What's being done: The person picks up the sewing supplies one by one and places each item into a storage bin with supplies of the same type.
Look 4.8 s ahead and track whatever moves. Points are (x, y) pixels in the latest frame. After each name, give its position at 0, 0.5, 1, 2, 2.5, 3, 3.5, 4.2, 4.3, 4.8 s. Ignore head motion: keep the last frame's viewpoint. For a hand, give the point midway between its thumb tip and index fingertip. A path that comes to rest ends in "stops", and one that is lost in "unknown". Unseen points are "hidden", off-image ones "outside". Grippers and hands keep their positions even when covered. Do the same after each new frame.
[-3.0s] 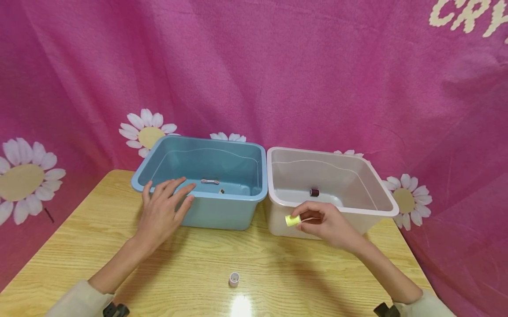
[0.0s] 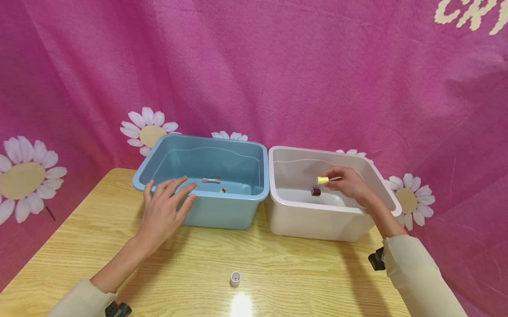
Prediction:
yellow thread spool: (322, 180) (321, 182) (321, 184) (320, 185) (320, 185) (320, 185) (320, 186) (294, 189) stops

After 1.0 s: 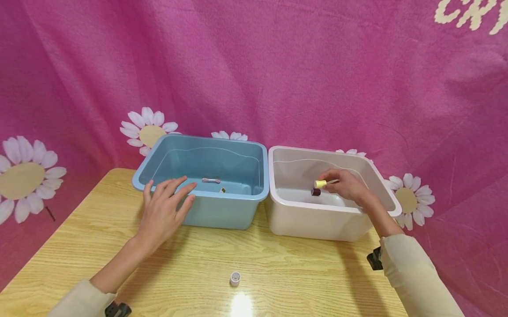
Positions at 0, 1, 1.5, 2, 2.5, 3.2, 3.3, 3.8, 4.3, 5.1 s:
yellow thread spool: (321, 184) (320, 185) (320, 185) (320, 185) (320, 186) (294, 189) stops
right hand: (320, 184) (320, 185) (321, 186) (321, 186) (321, 186) (322, 182) (322, 181) (323, 174) (323, 175) (303, 202)

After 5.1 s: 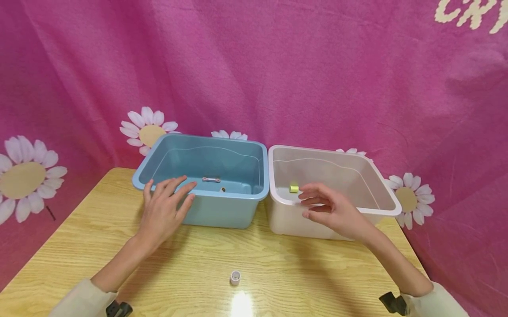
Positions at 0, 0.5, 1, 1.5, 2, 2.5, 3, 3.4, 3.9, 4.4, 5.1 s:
right hand: (302, 201) (287, 215) (272, 230) (258, 243) (249, 253) (242, 262) (238, 269) (234, 273) (235, 278) (237, 277) (241, 269)

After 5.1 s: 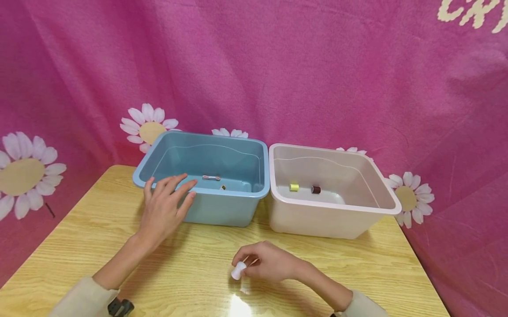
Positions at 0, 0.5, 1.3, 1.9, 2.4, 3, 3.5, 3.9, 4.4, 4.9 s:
white thread spool: (238, 270) (245, 256) (260, 225) (279, 205) (294, 196) (308, 184) (318, 177) stops
right hand: (242, 267) (249, 252) (264, 223) (281, 205) (296, 196) (308, 186) (317, 178) (321, 173) stops

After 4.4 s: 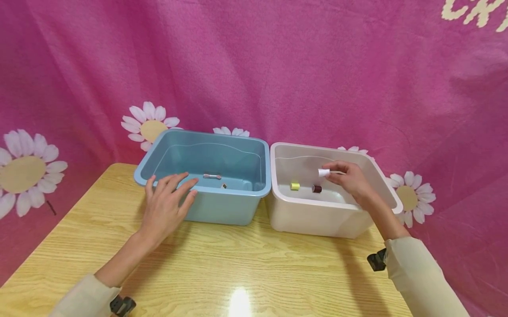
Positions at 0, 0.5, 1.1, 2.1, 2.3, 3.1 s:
white thread spool: (324, 173) (321, 174) (321, 175) (321, 175) (305, 198) hidden

